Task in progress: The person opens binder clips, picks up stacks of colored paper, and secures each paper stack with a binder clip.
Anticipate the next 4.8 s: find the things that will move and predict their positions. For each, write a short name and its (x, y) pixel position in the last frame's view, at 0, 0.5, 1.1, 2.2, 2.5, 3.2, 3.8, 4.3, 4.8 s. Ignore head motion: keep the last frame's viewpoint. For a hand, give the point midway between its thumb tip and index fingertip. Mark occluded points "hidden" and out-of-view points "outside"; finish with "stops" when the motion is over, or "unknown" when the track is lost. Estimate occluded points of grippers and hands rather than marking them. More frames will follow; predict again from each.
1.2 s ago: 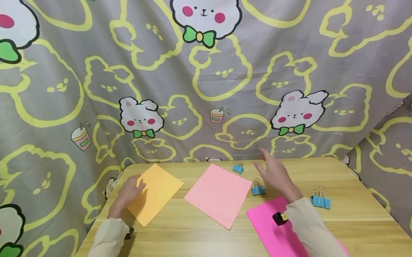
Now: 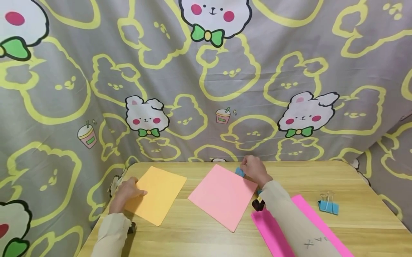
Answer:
orange paper stack: (155, 194) (155, 193) (157, 192) (162, 168) (163, 168) (167, 173) (180, 172) (194, 176) (203, 178)
small blue binder clip: (240, 172) (247, 165) (265, 169) (278, 179) (278, 179) (278, 179) (275, 180) (270, 174) (262, 174)
left hand: (139, 187) (137, 189) (136, 186) (149, 177) (153, 178) (153, 180) (166, 181) (181, 182) (191, 184)
right hand: (243, 167) (249, 163) (268, 170) (284, 179) (283, 180) (282, 179) (282, 179) (279, 174) (271, 174)

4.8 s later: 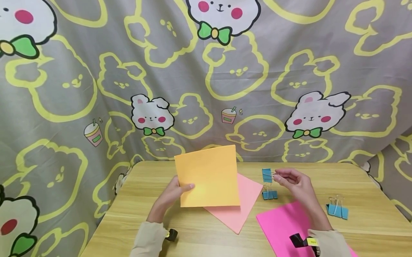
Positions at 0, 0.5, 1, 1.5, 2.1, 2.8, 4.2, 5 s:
orange paper stack: (208, 178) (214, 179) (220, 181) (221, 183) (223, 183) (224, 183) (214, 213) (172, 188)
small blue binder clip: (268, 175) (261, 176) (255, 178) (252, 179) (251, 178) (252, 177) (233, 193) (181, 162)
left hand: (195, 183) (201, 185) (206, 187) (207, 187) (210, 189) (209, 187) (199, 194) (156, 174)
right hand: (277, 176) (271, 176) (265, 179) (261, 178) (260, 178) (262, 174) (241, 187) (267, 183)

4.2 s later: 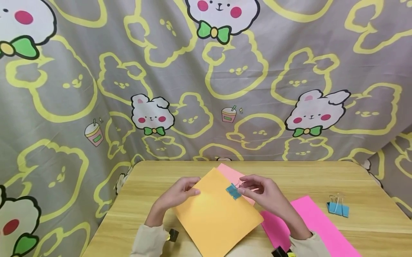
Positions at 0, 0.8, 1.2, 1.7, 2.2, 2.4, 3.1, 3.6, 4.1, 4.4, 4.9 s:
orange paper stack: (214, 211) (173, 187) (165, 190) (163, 193) stops
light pink paper stack: (230, 173) (230, 173) (230, 173) (230, 173) (230, 173) (230, 173) (230, 173) (230, 173) (230, 173) (230, 173) (231, 196)
small blue binder clip: (234, 191) (182, 161) (172, 164) (168, 170) stops
medium blue binder clip: (269, 193) (269, 193) (269, 193) (269, 193) (268, 194) (268, 188) (276, 183) (281, 181) (287, 182) (290, 183) (294, 179)
left hand: (200, 193) (157, 174) (147, 178) (145, 186) (145, 188) (144, 188) (145, 190) (159, 182) (187, 181) (202, 183) (213, 191)
right hand: (241, 186) (267, 182) (268, 185) (270, 185) (272, 187) (273, 185) (280, 181) (281, 184) (287, 184) (291, 185) (296, 183)

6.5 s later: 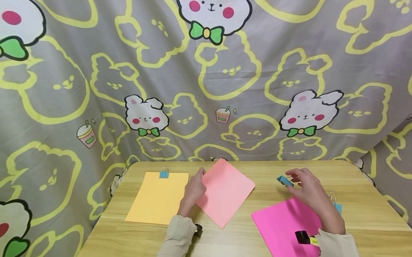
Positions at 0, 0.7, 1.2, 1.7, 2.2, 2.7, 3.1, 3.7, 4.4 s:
light pink paper stack: (224, 192) (212, 165) (215, 167) (216, 167) (220, 171) (220, 171) (223, 176) (226, 176) (228, 177)
medium blue binder clip: (286, 181) (285, 183) (284, 182) (283, 180) (282, 180) (277, 179) (273, 177) (269, 177) (265, 176)
left hand: (203, 182) (199, 173) (204, 175) (204, 174) (207, 177) (208, 178) (209, 182) (212, 182) (214, 182)
right hand: (289, 183) (288, 184) (288, 184) (291, 181) (289, 182) (285, 181) (281, 178) (280, 177) (277, 177)

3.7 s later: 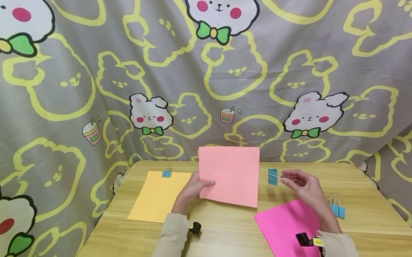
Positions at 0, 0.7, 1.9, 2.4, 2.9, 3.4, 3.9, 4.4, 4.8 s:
light pink paper stack: (229, 176) (232, 177) (235, 177) (235, 177) (235, 177) (235, 187) (233, 202) (229, 212) (222, 200)
medium blue binder clip: (273, 177) (269, 177) (264, 179) (262, 179) (262, 178) (260, 181) (253, 187) (246, 189) (232, 175)
left hand: (215, 182) (218, 181) (221, 182) (221, 182) (221, 182) (214, 177) (215, 186) (222, 181) (211, 174)
right hand: (284, 177) (280, 178) (275, 179) (272, 178) (273, 177) (270, 177) (259, 179) (254, 182) (278, 177)

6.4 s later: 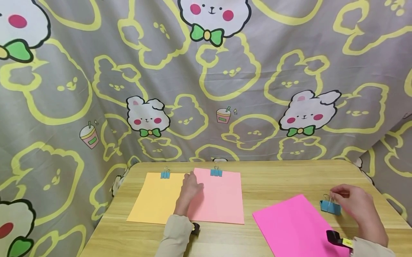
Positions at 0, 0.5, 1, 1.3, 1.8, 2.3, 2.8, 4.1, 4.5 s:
magenta paper stack: (297, 230) (297, 230) (297, 230) (297, 230) (297, 230) (305, 233) (304, 233) (270, 197) (247, 173)
large blue binder clip: (330, 207) (327, 199) (328, 194) (331, 192) (339, 191) (343, 192) (342, 192) (341, 192) (338, 191)
left hand: (196, 179) (198, 178) (226, 182) (252, 193) (276, 212) (281, 218) (282, 218) (253, 180) (228, 164)
right hand: (335, 193) (337, 191) (340, 186) (337, 186) (341, 188) (347, 188) (346, 189) (345, 187) (342, 187)

